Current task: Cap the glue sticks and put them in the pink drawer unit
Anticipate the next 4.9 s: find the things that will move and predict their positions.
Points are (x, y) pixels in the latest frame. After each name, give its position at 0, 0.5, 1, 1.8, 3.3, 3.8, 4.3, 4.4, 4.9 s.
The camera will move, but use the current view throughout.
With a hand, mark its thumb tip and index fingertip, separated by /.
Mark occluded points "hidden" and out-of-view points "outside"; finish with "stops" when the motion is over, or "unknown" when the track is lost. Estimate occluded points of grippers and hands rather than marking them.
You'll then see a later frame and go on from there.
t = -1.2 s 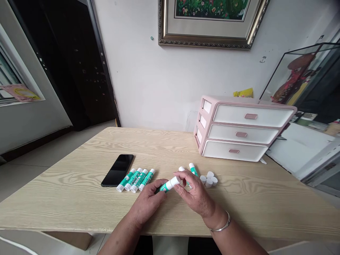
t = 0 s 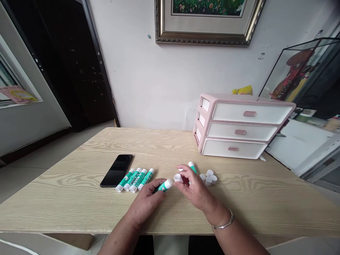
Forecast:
green and white glue stick: (164, 186) (164, 187) (164, 187) (156, 191) (176, 178) (180, 178) stops
green and white glue stick: (146, 179) (146, 179) (146, 179) (146, 179) (146, 179) (147, 178) (154, 181) (157, 180) (159, 181)
white glue stick cap: (178, 178) (176, 181) (172, 183) hidden (174, 173) (176, 171) stops
white glue stick cap: (202, 177) (202, 177) (202, 177) (202, 177) (202, 177) (202, 177) (201, 177) (203, 173) (170, 170)
left hand: (165, 193)/(172, 185) (165, 194)/(172, 184) (167, 190)/(174, 183) (159, 179)/(157, 196) (150, 182)/(149, 174) (150, 181)/(147, 177) (157, 181)/(155, 183) (157, 180)/(157, 182) (164, 182)/(165, 176)
right hand: (174, 182)/(175, 170) (174, 185)/(171, 177) (174, 185)/(168, 176) (174, 186)/(170, 180) (175, 175)/(179, 176) (201, 177)/(196, 171) (203, 176)/(199, 171) (203, 173)/(198, 166) (174, 172)/(171, 164)

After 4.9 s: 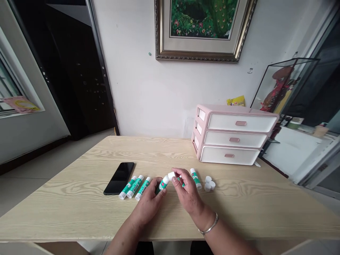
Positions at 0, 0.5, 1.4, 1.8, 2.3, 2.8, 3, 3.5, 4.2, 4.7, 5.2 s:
green and white glue stick: (163, 185) (160, 186) (150, 193) (160, 192) (174, 184) (177, 185) (176, 189) stops
green and white glue stick: (143, 188) (143, 188) (143, 188) (143, 188) (143, 188) (143, 188) (143, 188) (148, 186) (150, 185) (153, 191) (156, 191)
white glue stick cap: (172, 176) (167, 182) (154, 188) (164, 188) (171, 178) stops
white glue stick cap: (207, 187) (207, 187) (207, 187) (207, 187) (207, 187) (207, 187) (207, 187) (207, 187) (207, 190) (199, 186) (162, 183)
left hand: (166, 187)/(167, 183) (165, 192)/(170, 182) (154, 185)/(154, 200) (161, 186)/(165, 191) (154, 184)/(155, 184) (146, 190)/(145, 180) (146, 189)/(145, 182) (149, 188)/(149, 181) (152, 185)/(153, 177) (159, 190)/(162, 184) (159, 196)/(164, 188)
right hand: (175, 177)/(172, 171) (171, 185)/(166, 177) (170, 192)/(166, 186) (160, 196)/(160, 191) (172, 186)/(171, 180) (174, 186)/(174, 182) (188, 182)/(185, 174) (211, 188)/(208, 186) (207, 192)/(202, 188) (199, 185)/(197, 180) (167, 184)/(163, 177)

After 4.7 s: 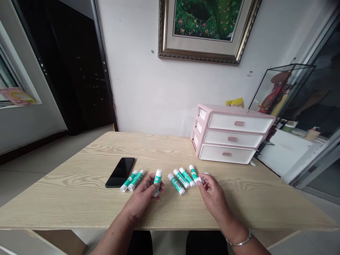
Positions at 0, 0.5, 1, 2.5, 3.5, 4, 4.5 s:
green and white glue stick: (157, 182) (158, 183) (157, 184) (168, 184) (175, 184) stops
green and white glue stick: (136, 180) (136, 180) (136, 180) (136, 180) (139, 176) (143, 175) (157, 174)
white glue stick cap: (198, 181) (163, 176) (160, 181) (164, 179) (169, 177) stops
white glue stick cap: (210, 180) (210, 180) (210, 180) (210, 180) (209, 180) (210, 181) (177, 168)
left hand: (160, 183)/(162, 179) (159, 190)/(164, 183) (158, 181)/(159, 193) (157, 179)/(157, 184) (138, 184)/(139, 174) (142, 183)/(145, 177) (158, 179)/(158, 170)
right hand: (198, 179)/(196, 175) (167, 178)/(164, 171) (166, 187)/(164, 176) (164, 185)/(164, 179) (208, 178)/(207, 174) (206, 177)/(205, 172) (175, 167)/(173, 163)

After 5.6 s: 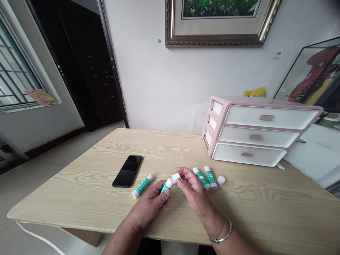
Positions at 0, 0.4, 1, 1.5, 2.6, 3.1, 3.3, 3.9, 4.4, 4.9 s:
green and white glue stick: (166, 187) (167, 189) (167, 191) (160, 195) (156, 189) (167, 182) (171, 183) (172, 192) stops
green and white glue stick: (142, 186) (142, 186) (142, 186) (142, 186) (142, 186) (142, 186) (142, 186) (130, 196) (155, 180) (175, 169)
white glue stick cap: (176, 178) (173, 181) (171, 184) (164, 183) (159, 177) (169, 176) (173, 178) stops
white glue stick cap: (222, 180) (222, 180) (222, 180) (222, 180) (222, 180) (221, 179) (221, 178) (221, 178) (209, 172) (181, 160)
left hand: (171, 190)/(172, 192) (171, 192)/(174, 189) (171, 194)/(174, 197) (161, 185)/(167, 193) (158, 179)/(162, 187) (166, 186)/(167, 176) (170, 188)/(171, 178) (156, 182)/(158, 173) (156, 178)/(157, 172) (179, 171)/(178, 162)
right hand: (178, 178)/(176, 171) (177, 181)/(173, 173) (174, 185)/(170, 178) (178, 183)/(176, 174) (183, 180)/(180, 178) (221, 175)/(218, 169) (222, 180)/(218, 173) (220, 178)/(217, 172) (208, 170)/(204, 164) (183, 160)/(181, 153)

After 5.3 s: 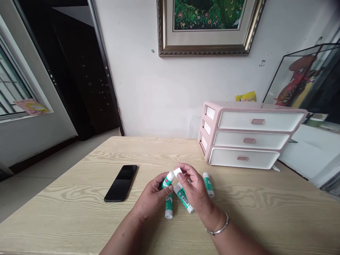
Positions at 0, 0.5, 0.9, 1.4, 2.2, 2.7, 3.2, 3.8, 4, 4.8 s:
green and white glue stick: (167, 182) (169, 184) (167, 185) (161, 190) (153, 190) (153, 183) (157, 185) (162, 194) stops
white glue stick cap: (178, 172) (175, 176) (172, 178) (165, 180) (154, 181) (153, 171) (161, 179) (164, 182) stops
white drawer with pink handle: (243, 159) (243, 159) (243, 159) (243, 159) (243, 159) (243, 159) (243, 159) (244, 159) (247, 166) (260, 178)
left hand: (175, 186)/(175, 175) (175, 188)/(178, 180) (175, 188)/(177, 184) (163, 178)/(166, 195) (155, 176)/(156, 194) (159, 173)/(158, 181) (159, 184)/(157, 187) (160, 183)/(158, 192) stops
right hand: (179, 173)/(177, 167) (179, 177)/(175, 169) (175, 181)/(169, 171) (176, 183)/(173, 170) (178, 179)/(174, 174) (206, 167)/(205, 162) (239, 162)/(239, 164) (238, 155)/(236, 157) (243, 162)/(241, 164) (206, 187)/(211, 182)

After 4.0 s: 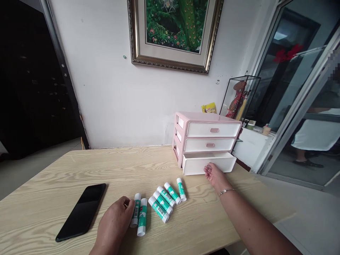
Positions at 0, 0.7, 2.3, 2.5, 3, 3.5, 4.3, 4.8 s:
green and white glue stick: (163, 203) (163, 203) (184, 159) (200, 158) (196, 164) (197, 162) (197, 160) hidden
green and white glue stick: (159, 209) (159, 209) (159, 209) (159, 209) (159, 209) (159, 209) (163, 194) (198, 156)
green and white glue stick: (159, 209) (159, 209) (159, 209) (159, 209) (159, 209) (159, 209) (163, 196) (197, 157)
green and white glue stick: (182, 189) (182, 189) (186, 155) (203, 156) hidden hidden (217, 160) hidden
green and white glue stick: (172, 193) (172, 193) (184, 157) (201, 156) hidden hidden hidden hidden
white glue stick cap: (152, 200) (152, 200) (152, 200) (152, 200) (152, 200) (152, 200) (160, 193) (195, 156)
white drawer with pink handle: (210, 166) (218, 175) stops
right hand: (208, 163)/(206, 165) (179, 192)/(183, 187) (191, 168)/(185, 158) (207, 164)/(200, 157) (196, 165)/(198, 163) (185, 165)/(186, 160) (168, 200)/(164, 189) (194, 157)/(195, 152)

